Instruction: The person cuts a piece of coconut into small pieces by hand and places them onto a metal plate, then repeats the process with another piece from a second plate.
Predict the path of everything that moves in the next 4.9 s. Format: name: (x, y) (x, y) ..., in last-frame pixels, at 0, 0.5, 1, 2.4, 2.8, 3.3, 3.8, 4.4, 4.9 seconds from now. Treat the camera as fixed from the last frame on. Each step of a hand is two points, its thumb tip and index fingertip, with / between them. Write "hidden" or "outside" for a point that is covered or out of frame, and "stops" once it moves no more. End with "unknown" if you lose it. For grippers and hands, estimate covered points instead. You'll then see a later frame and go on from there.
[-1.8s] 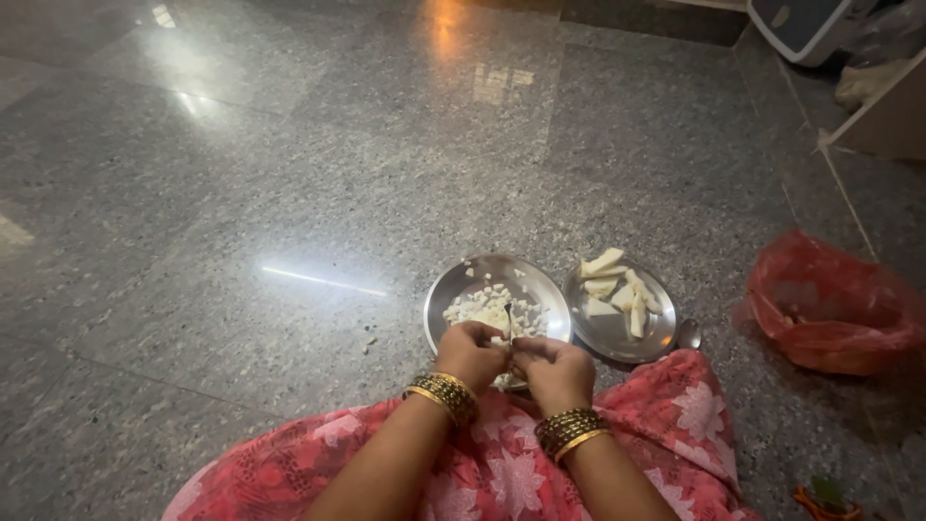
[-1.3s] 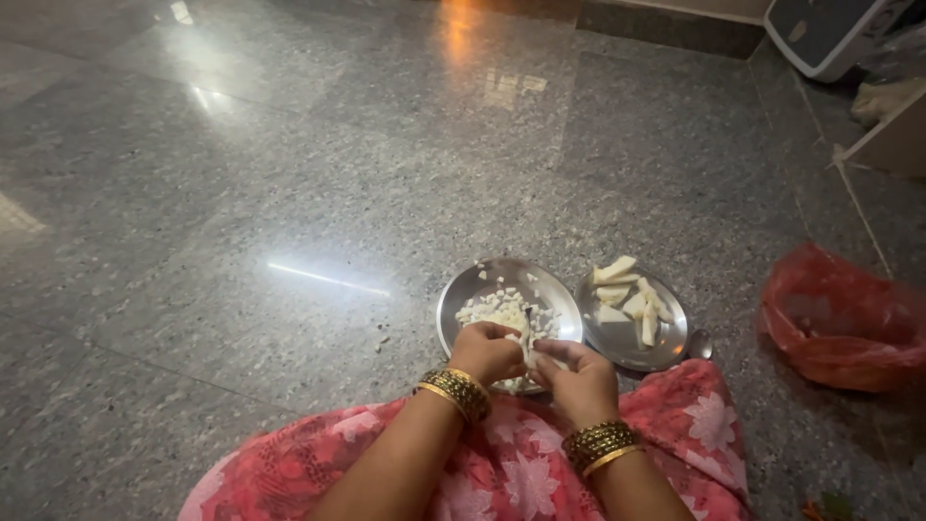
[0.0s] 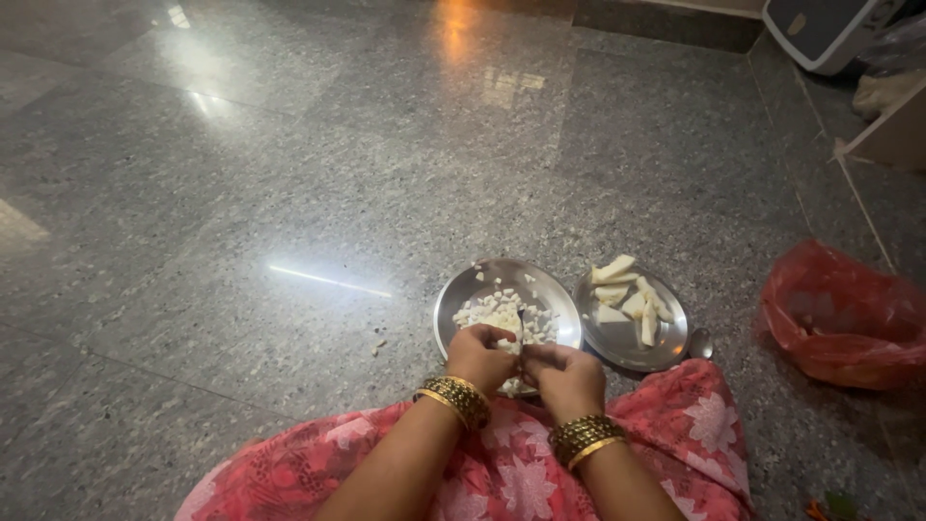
white coconut piece: (512, 347) (515, 346) (516, 347) (554, 351) (559, 341) (549, 337) (552, 335) (557, 338) (553, 343)
left hand: (517, 354)/(514, 339) (523, 360)/(514, 337) (521, 356)/(511, 338) (496, 345)/(505, 321) (492, 374)/(496, 367) (519, 385)/(503, 312) (489, 359)/(483, 329) (513, 373)/(519, 366) (506, 398)/(518, 385)
right hand: (529, 360)/(525, 350) (524, 357)/(526, 346) (525, 359)/(527, 347) (561, 358)/(559, 345) (566, 341)/(565, 328) (556, 338)/(555, 325) (561, 337)/(560, 324) (566, 339)/(564, 327) (559, 346)/(556, 332)

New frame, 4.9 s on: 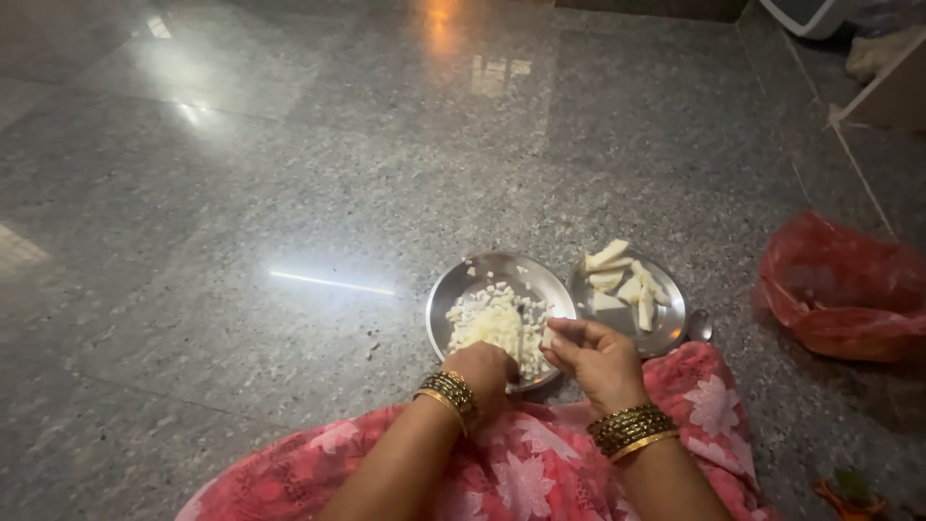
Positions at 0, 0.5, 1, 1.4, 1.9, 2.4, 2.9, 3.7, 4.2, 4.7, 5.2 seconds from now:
white coconut piece: (548, 336) (525, 346) (502, 340) (503, 341) (506, 344) (506, 349) (515, 355) (506, 342) stops
left hand: (503, 395)/(515, 381) (501, 350)/(493, 340) (505, 350)/(495, 343) (506, 351)/(494, 344) (509, 349)/(499, 339) (511, 356)/(498, 348) (506, 358)/(501, 347) (506, 350)/(500, 340) (502, 338)/(504, 333) (505, 349)/(498, 344) (502, 345)/(502, 338)
right hand: (554, 339)/(550, 324) (531, 349)/(530, 336) (506, 345)/(506, 334) (510, 342)/(509, 333) (514, 346)/(509, 338) (512, 351)/(511, 342) (522, 355)/(516, 342) (509, 347)/(512, 340) (514, 356)/(512, 346) stops

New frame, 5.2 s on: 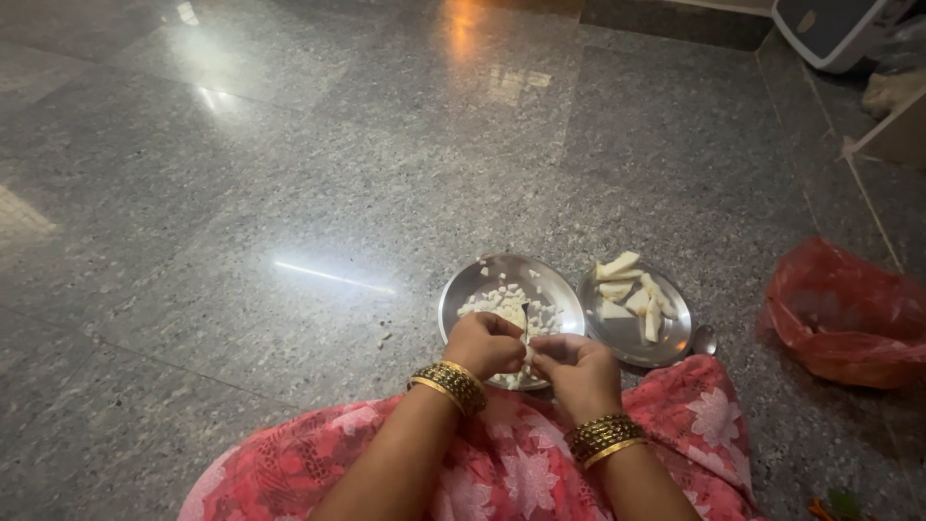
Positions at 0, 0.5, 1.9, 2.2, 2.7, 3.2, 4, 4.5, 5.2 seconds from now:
left hand: (519, 347)/(519, 341) (523, 352)/(516, 341) (516, 357)/(511, 341) (507, 334)/(517, 317) (528, 351)/(518, 347) stops

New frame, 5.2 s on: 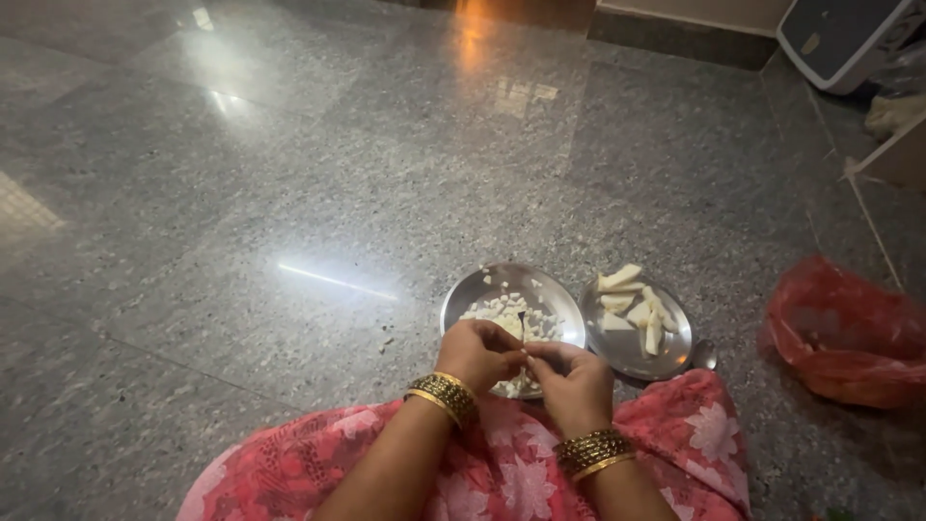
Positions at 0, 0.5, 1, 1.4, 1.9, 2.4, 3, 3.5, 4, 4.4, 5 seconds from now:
left hand: (523, 357)/(519, 352) (521, 350)/(517, 350) (518, 342)/(519, 346) (520, 351)/(518, 347) (516, 345)/(515, 345) (519, 348)/(519, 347) (523, 354)/(521, 350) (499, 346)/(508, 330) (493, 353)/(497, 350) (514, 424)/(500, 413) (502, 387)/(502, 372)
right hand: (531, 357)/(527, 345) (531, 351)/(528, 340) (531, 360)/(526, 350) (530, 356)/(529, 346) (528, 364)/(525, 355) (530, 361)/(528, 354) (529, 366)/(528, 359) (547, 362)/(538, 351) (557, 364)/(535, 344) (539, 408)/(533, 395) (546, 388)/(533, 383)

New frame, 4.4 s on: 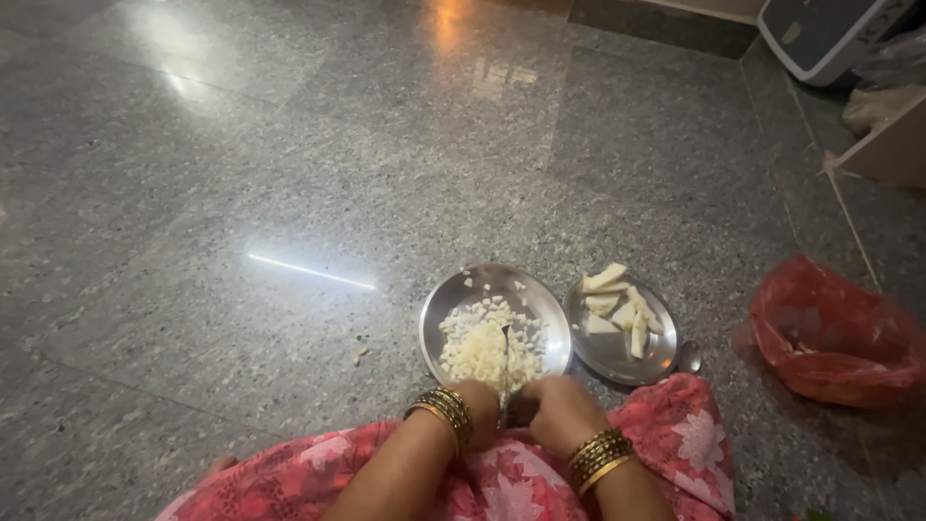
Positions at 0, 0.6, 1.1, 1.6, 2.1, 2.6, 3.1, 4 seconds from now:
long white coconut strip: (638, 336) (638, 336) (638, 336) (629, 331) (624, 329) (512, 383) (506, 372) (507, 361)
left hand: (497, 436)/(483, 424) (485, 399)/(485, 382) (486, 366)/(485, 356) (487, 362)/(485, 362) (480, 371)/(472, 354) (506, 416)/(495, 392) (498, 381)/(492, 371) (498, 367)/(496, 363)
right hand: (524, 423)/(518, 409) (531, 401)/(518, 396) (533, 377)/(530, 369) (615, 339)/(642, 333) (636, 332)/(647, 326) (524, 384)/(524, 359) (510, 381)/(516, 353) (510, 370)/(519, 344)

